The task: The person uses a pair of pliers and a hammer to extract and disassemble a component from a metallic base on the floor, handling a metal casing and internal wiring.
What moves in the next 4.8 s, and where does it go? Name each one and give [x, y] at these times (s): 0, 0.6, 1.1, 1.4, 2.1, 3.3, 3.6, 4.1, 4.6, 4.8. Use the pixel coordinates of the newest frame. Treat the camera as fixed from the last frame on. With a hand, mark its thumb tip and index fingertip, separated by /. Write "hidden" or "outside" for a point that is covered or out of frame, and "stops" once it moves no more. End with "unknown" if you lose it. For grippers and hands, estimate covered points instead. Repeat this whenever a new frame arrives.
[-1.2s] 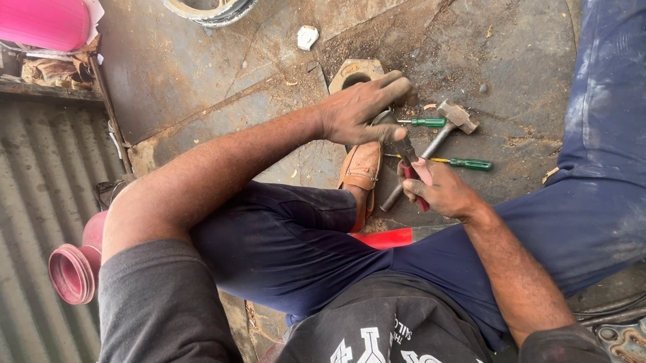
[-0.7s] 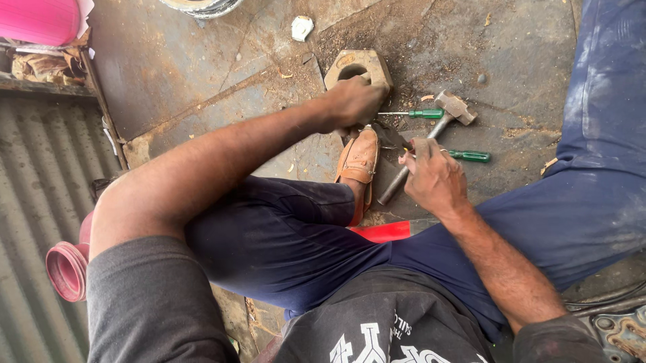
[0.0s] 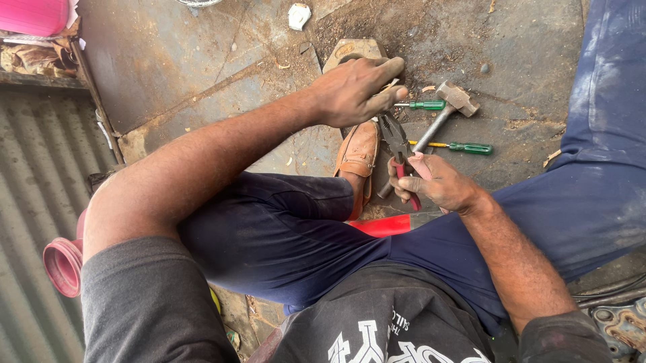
pliers with red and pink handles: [404, 155] [412, 139] [407, 155] [400, 160] [397, 164] [397, 160] [408, 152] [405, 156] [394, 164] [391, 165]
small cylindrical metal casing: [378, 104] [368, 109] [371, 100] [370, 101] [371, 105] [372, 98] [377, 95] [378, 95] [377, 109] [370, 116]
left hand: [407, 93]/[394, 78] [378, 80]/[365, 107] [390, 68]/[387, 95] [390, 71]/[394, 83] [395, 89]/[394, 77] [395, 102]/[388, 90] [397, 90]/[388, 87] [393, 107]/[401, 76] [402, 101]/[401, 80] [390, 101]/[373, 105]
right hand: [402, 183]/[392, 174] [414, 148]/[422, 130] [406, 177]/[400, 169] [399, 184]/[394, 191] [399, 185]/[378, 169] [394, 186]/[390, 178] [403, 178]/[394, 171] [404, 179]/[402, 168] [395, 188]/[392, 182] [392, 192]/[391, 188]

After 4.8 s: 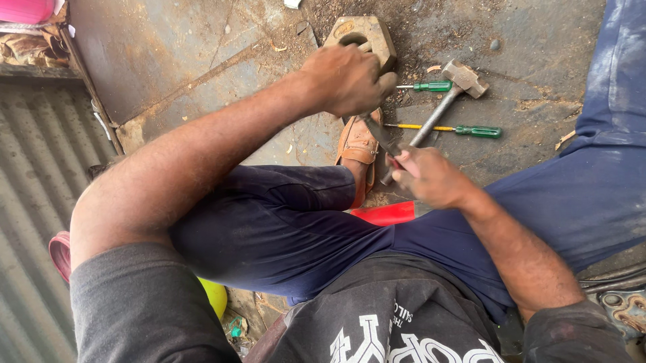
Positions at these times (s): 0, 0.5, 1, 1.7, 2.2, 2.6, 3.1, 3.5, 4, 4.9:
pliers with red and pink handles: [391, 149] [404, 150] [413, 136] [411, 119] [417, 128] [421, 112] [419, 106] [429, 109] [432, 109] [435, 108]
small cylindrical metal casing: [367, 99] [379, 81] [371, 88] [363, 89] [358, 82] [382, 78] [393, 79] [392, 86] [400, 86] [403, 84]
left hand: [388, 81]/[370, 86] [395, 97]/[416, 76] [391, 89]/[376, 79] [391, 62]/[353, 103] [376, 52]/[347, 94] [394, 86]/[381, 80] [400, 118]/[392, 71] [408, 113]/[403, 79] [417, 98]/[405, 67] [418, 98]/[406, 79]
right hand: [392, 178]/[392, 174] [405, 183]/[394, 171] [413, 152]/[414, 136] [413, 133]/[430, 110] [419, 146]/[428, 133] [420, 127]/[431, 111] [412, 81]/[417, 79] [414, 87]/[425, 84] [420, 88]/[433, 83] [422, 91]/[434, 86]

